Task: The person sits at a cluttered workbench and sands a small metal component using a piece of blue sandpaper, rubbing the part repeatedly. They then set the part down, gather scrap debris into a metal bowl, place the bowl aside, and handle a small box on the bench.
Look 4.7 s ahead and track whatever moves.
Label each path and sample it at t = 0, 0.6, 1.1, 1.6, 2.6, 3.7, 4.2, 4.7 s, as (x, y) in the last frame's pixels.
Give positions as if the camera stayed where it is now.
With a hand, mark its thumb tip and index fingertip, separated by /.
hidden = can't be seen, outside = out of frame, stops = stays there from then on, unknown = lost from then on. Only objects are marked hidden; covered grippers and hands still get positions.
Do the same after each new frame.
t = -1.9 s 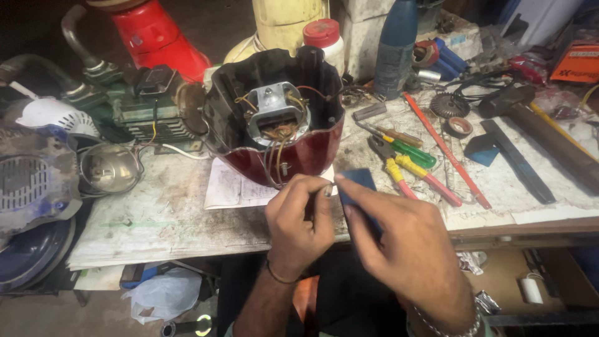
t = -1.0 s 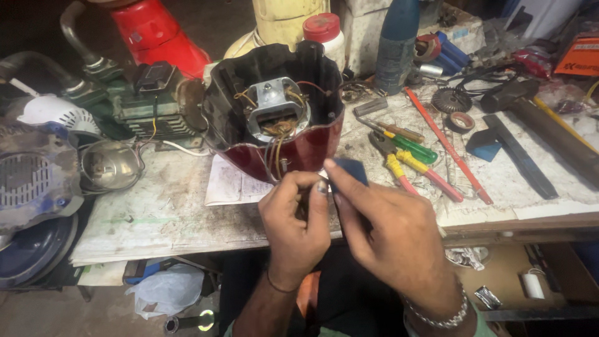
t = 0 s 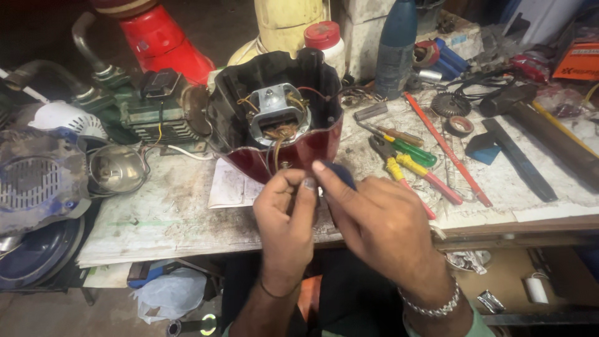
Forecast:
blue sandpaper piece: (340, 180) (342, 180) (338, 183) (337, 187) (344, 184) (350, 184) (353, 174) (357, 175)
left hand: (310, 182)/(316, 182) (311, 186)/(314, 183) (309, 181)/(314, 182) (308, 182)/(314, 183) (315, 189)/(317, 186) (319, 189)/(319, 188) (330, 196)/(330, 189) (333, 197)/(332, 188)
right hand: (331, 200)/(319, 164) (334, 202)/(321, 164) (334, 208)/(318, 169) (334, 212)/(318, 173) (338, 208)/(323, 167) (344, 210)/(331, 168) (343, 201)/(341, 179) (347, 200)/(347, 187)

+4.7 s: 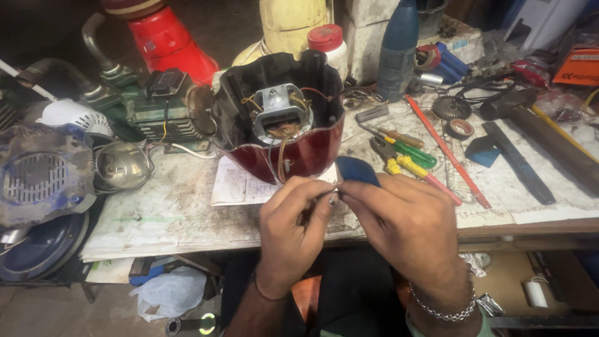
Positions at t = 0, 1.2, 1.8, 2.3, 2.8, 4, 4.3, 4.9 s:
blue sandpaper piece: (358, 174) (359, 176) (371, 168) (382, 171) (376, 174) (367, 180) stops
left hand: (333, 196)/(332, 187) (334, 202)/(330, 191) (325, 192)/(320, 182) (330, 182)/(328, 170) (337, 185)/(336, 174) (339, 192)/(342, 191) (337, 191)/(340, 192) (337, 186)/(339, 186)
right hand: (347, 199)/(347, 186) (352, 200)/(350, 186) (351, 196)/(358, 178) (366, 181)/(368, 160) (362, 183)/(364, 167) (355, 189)/(381, 127) (356, 189)/(368, 136) (353, 183)/(363, 135)

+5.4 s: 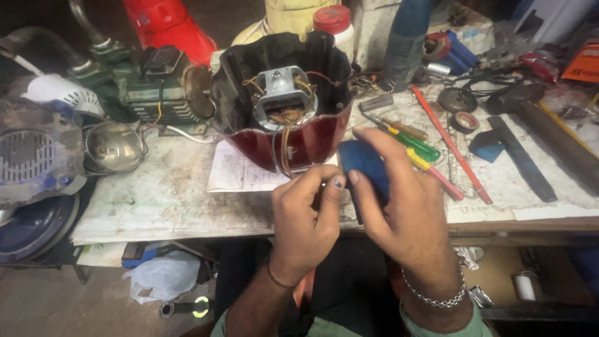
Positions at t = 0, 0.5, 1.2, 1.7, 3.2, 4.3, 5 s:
blue sandpaper piece: (366, 170) (369, 169) (370, 170) (389, 174) (382, 178) (398, 160) (367, 180)
left hand: (340, 174)/(342, 173) (344, 172)/(344, 171) (344, 171)/(345, 170) (331, 169)/(340, 167) (321, 183)/(333, 168) (339, 178)/(341, 170) (339, 179)/(339, 176)
right hand: (355, 173)/(365, 127) (359, 168)/(369, 123) (357, 168)/(365, 124) (372, 174)/(387, 125) (365, 187)/(362, 165) (378, 154)/(372, 140) (349, 179)/(351, 161)

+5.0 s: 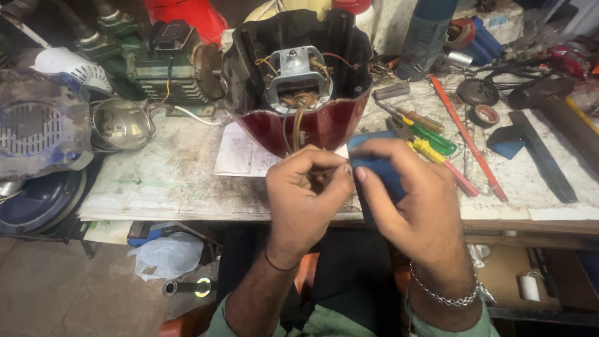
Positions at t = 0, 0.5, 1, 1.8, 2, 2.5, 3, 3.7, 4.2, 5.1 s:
blue sandpaper piece: (379, 172) (378, 176) (383, 168) (410, 174) (463, 152) (470, 147) (465, 102) (410, 126) (421, 143) (422, 147)
bundle of motor wires with metal terminals: (296, 139) (295, 139) (296, 143) (286, 139) (287, 148) (308, 167) stops
single red wire with metal terminal: (340, 57) (340, 57) (340, 57) (340, 57) (340, 57) (340, 57) (340, 57) (363, 88) (377, 107) (379, 127)
left hand: (349, 170)/(349, 166) (344, 166)/(344, 162) (350, 173)/(349, 168) (319, 172)/(319, 160) (316, 186)/(323, 174) (306, 223)/(297, 209) (292, 138)/(287, 106) (326, 107)/(335, 80) (373, 134)/(384, 118) (367, 129)/(392, 114)
right hand: (360, 170)/(363, 151) (359, 174)/(359, 159) (367, 160)/(370, 140) (394, 168)/(394, 154) (444, 142)/(441, 128) (445, 140)/(450, 115) (422, 132)/(461, 74) (382, 157)/(399, 103) (390, 147)/(409, 119) (400, 138)/(400, 133)

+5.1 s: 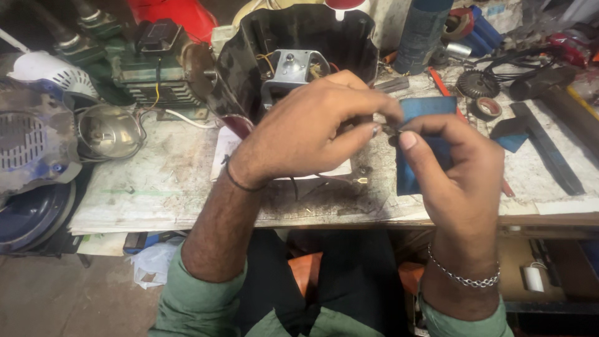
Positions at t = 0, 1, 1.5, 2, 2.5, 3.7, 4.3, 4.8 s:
blue sandpaper piece: (428, 145) (428, 145) (427, 142) (420, 144) (443, 137) (414, 145) (408, 147) (401, 149)
single red wire with metal terminal: (382, 125) (386, 131) (388, 130) (378, 125) (371, 119) (338, 74) (336, 72) (335, 68)
left hand: (371, 129)/(396, 113) (383, 139)/(385, 127) (378, 140)/(384, 127) (371, 132)/(379, 122) (368, 128)/(362, 121) (369, 140)/(361, 138) (369, 133)/(363, 127) (370, 127)/(365, 120)
right hand: (405, 137)/(404, 131) (403, 135)/(402, 130) (403, 131)/(405, 126) (392, 132)/(397, 127) (417, 130)/(430, 112) (392, 135)/(405, 120) (385, 136)/(395, 115) (381, 141)/(390, 116)

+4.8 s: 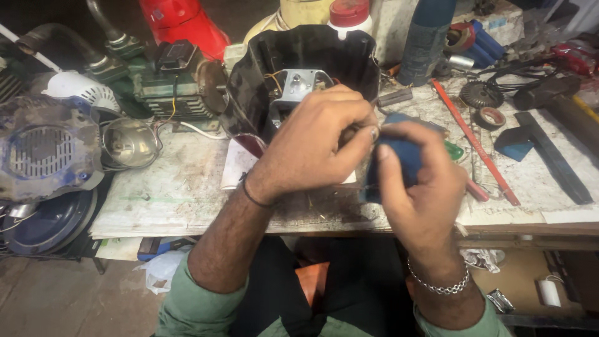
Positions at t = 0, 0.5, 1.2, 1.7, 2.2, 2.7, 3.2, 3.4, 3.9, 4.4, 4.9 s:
blue sandpaper piece: (402, 156) (414, 149) (405, 143) (404, 153) (403, 156) (411, 145) (407, 145) (413, 138) stops
left hand: (371, 135)/(366, 129) (375, 129)/(373, 124) (376, 121)/(376, 120) (377, 128)/(378, 124) (376, 131)/(378, 126) (376, 132)/(381, 128) (377, 128)/(378, 127) (377, 129)/(379, 125) (379, 126)/(379, 123) (378, 127)/(378, 124) (374, 129)/(377, 123)
right hand: (382, 149)/(391, 126) (399, 137)/(412, 118) (390, 130)/(399, 109) (391, 141)/(398, 118) (388, 147)/(397, 117) (398, 136)/(409, 103) (395, 138)/(427, 94) (399, 134)/(429, 97) (398, 134)/(425, 90) (398, 133)/(424, 92) (397, 135)/(422, 98)

